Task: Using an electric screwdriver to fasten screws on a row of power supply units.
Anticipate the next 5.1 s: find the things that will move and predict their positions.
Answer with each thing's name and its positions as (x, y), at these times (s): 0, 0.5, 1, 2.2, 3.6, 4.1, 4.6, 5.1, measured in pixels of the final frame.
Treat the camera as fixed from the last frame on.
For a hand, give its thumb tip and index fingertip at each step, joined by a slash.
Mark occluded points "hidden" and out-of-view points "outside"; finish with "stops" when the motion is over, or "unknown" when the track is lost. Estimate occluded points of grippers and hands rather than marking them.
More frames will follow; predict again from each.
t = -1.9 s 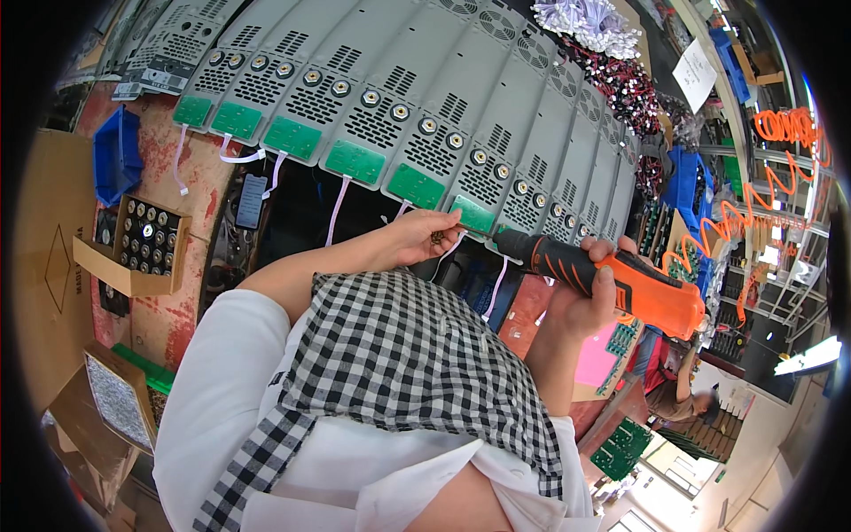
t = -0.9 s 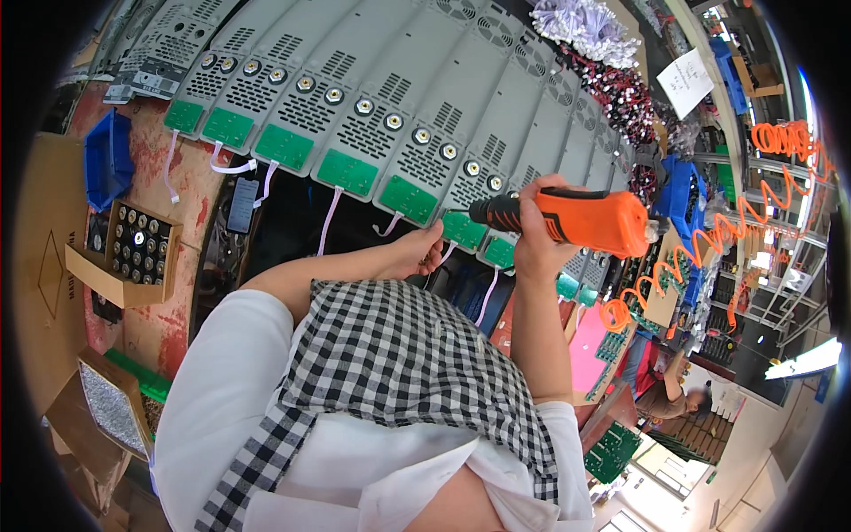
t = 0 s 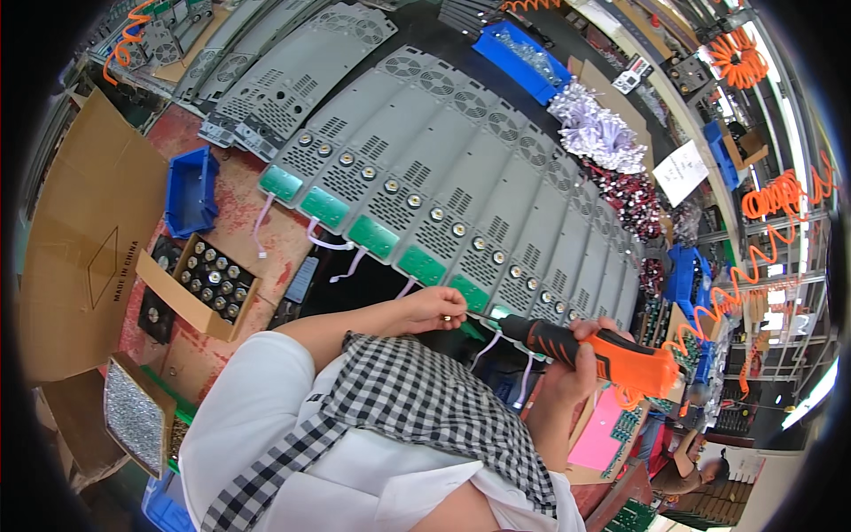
orange and black electric screwdriver: (590, 354) (608, 349) (597, 344) (574, 324) (604, 338) (585, 308) (576, 276) (569, 268)
handful of small brass screws: (445, 319) (459, 322) (456, 321) hidden (463, 318) (452, 312) (453, 316) hidden
left hand: (466, 307)/(466, 310) (481, 303)/(478, 316) (471, 296)/(471, 317) (458, 276)/(462, 298) (475, 298)/(475, 304) (459, 278)/(465, 305) (465, 285)/(464, 312) (468, 285)/(467, 311)
right hand: (590, 347)/(621, 328) (606, 344)/(636, 328) (591, 337)/(616, 318) (546, 317)/(578, 302) (602, 334)/(628, 315) (570, 297)/(599, 282) (555, 263)/(579, 251) (539, 261)/(564, 245)

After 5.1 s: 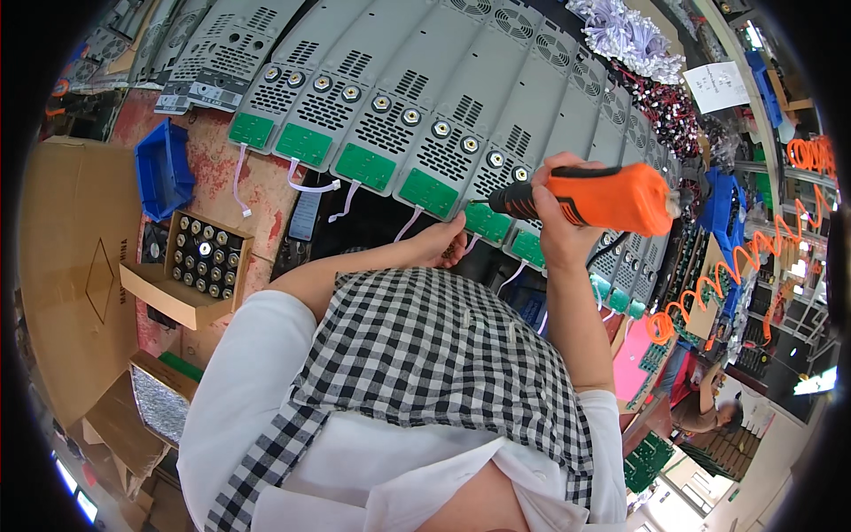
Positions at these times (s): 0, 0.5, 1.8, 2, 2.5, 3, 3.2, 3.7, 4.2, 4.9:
orange and black electric screwdriver: (582, 199) (595, 253) (578, 228) (571, 220) (557, 226) (559, 223) (584, 232) (575, 235) (567, 233) (567, 225)
left hand: (462, 213)/(463, 245) (440, 226)/(451, 224) (410, 190)/(411, 210) (418, 181)/(419, 203) (414, 177)/(424, 199) (414, 175)/(426, 195) (413, 182)/(418, 198) (419, 194)/(426, 195) (421, 186)/(426, 202) (415, 187)/(422, 200)
right hand: (540, 188)/(574, 167) (575, 241)/(622, 209) (557, 212)/(596, 189) (552, 206)/(590, 186) (514, 212)/(556, 191) (516, 215)/(565, 186) (561, 226)/(607, 187) (550, 226)/(611, 190) (545, 223)/(596, 183) (551, 217)/(597, 178)

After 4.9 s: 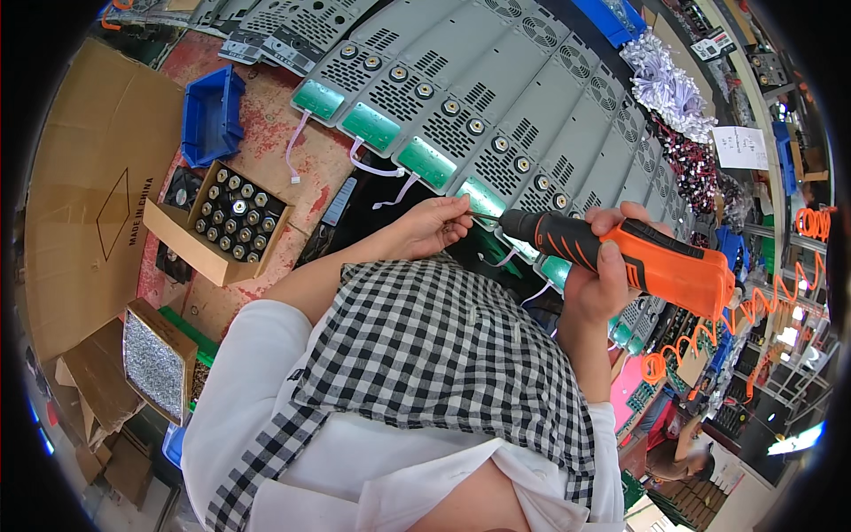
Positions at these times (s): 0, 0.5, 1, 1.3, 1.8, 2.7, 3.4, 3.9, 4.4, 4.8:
orange and black electric screwdriver: (618, 254) (609, 215) (597, 178) (573, 179) (584, 154) (530, 149) (568, 142) (570, 149) (546, 168) (548, 161)
left hand: (464, 197)/(468, 211) (447, 191)/(458, 219) (459, 190)/(453, 219) (458, 191)/(449, 220) (461, 192)/(453, 219) (398, 189)/(405, 195) (395, 184)/(409, 200) (421, 158)/(413, 185) (414, 150)/(423, 175) (416, 150)/(427, 170)
right hand: (608, 245)/(647, 221) (590, 199)/(628, 180) (561, 163)/(601, 140) (511, 170)/(555, 139) (540, 149)/(572, 122) (494, 147)/(569, 92) (532, 141)/(572, 91) (537, 144)/(571, 110) (481, 172)/(527, 126) (492, 173)/(530, 122)

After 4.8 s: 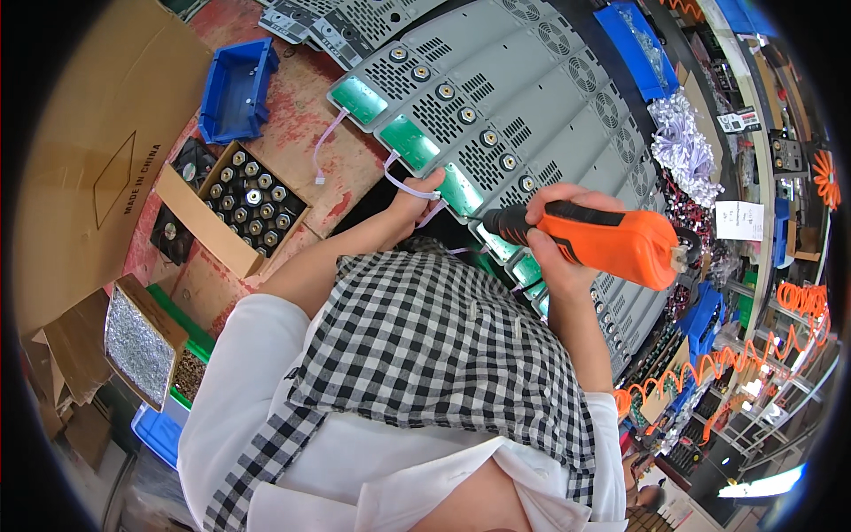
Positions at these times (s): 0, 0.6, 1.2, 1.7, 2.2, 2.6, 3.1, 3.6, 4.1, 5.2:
orange and black electric screwdriver: (585, 237) (631, 254) (648, 290) (629, 249) (634, 243) (623, 232) (603, 192) (590, 162) (560, 153) (619, 225)
left hand: (443, 170)/(447, 190) (428, 206)/(437, 204) (444, 206)/(457, 213) (426, 171)/(459, 189) (435, 179)/(438, 189) (428, 179)/(438, 191) (405, 210)/(416, 233) (440, 184)/(444, 204) (442, 187)/(443, 206) (414, 183)/(421, 186)
right hand: (534, 233)/(579, 201) (633, 255)/(665, 215) (658, 291)/(685, 255) (625, 243)/(664, 207) (647, 242)/(681, 204) (632, 232)/(664, 193) (584, 174)/(615, 147) (569, 143)/(594, 121) (502, 158)/(530, 122) (636, 222)/(673, 171)

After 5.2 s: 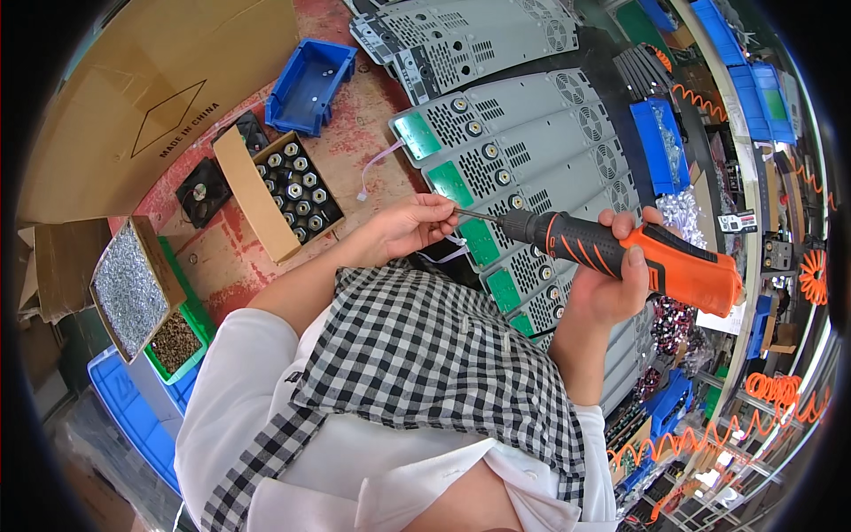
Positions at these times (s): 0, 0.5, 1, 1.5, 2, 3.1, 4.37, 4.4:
orange and black electric screwdriver: (622, 255) (614, 238) (583, 211) (567, 206) (547, 210) (612, 214) (582, 153) (584, 156)
left hand: (449, 205)/(453, 209) (443, 207)/(447, 215) (415, 171)/(419, 194) (435, 166)/(428, 192) (435, 168)/(430, 192) (444, 191)/(450, 192) (434, 181)/(431, 203) (431, 181)/(428, 202)
right hand: (637, 251)/(665, 223) (625, 235)/(656, 206) (562, 200)/(599, 176) (531, 197)/(566, 175) (497, 209)/(536, 177) (615, 203)/(652, 176) (564, 135)/(584, 113) (568, 137)/(588, 115)

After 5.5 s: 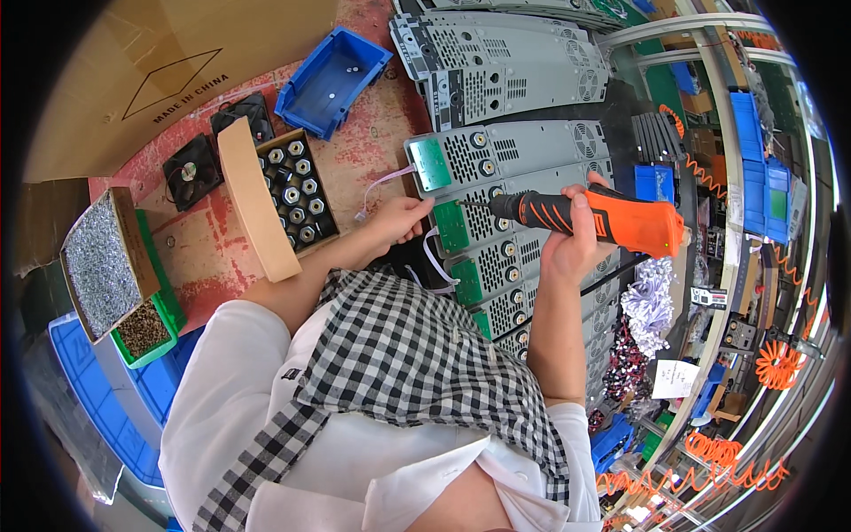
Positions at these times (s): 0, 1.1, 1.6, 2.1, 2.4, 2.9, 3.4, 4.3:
orange and black electric screwdriver: (590, 218) (600, 248) (614, 274) (605, 257) (597, 223) (572, 176) (577, 191) (548, 213)
left hand: (431, 198)/(424, 221) (417, 213)/(419, 215) (429, 184)/(437, 192) (374, 161)/(382, 157) (436, 160)/(434, 165) (422, 157)/(419, 167) (419, 144)/(416, 165) (441, 166)/(428, 188)
right hand: (577, 198)/(606, 185) (578, 233)/(620, 210) (627, 268)/(643, 233) (627, 250)/(639, 222) (631, 217)/(642, 185) (606, 155)/(621, 131) (589, 172)/(606, 145) (521, 201)/(554, 180)

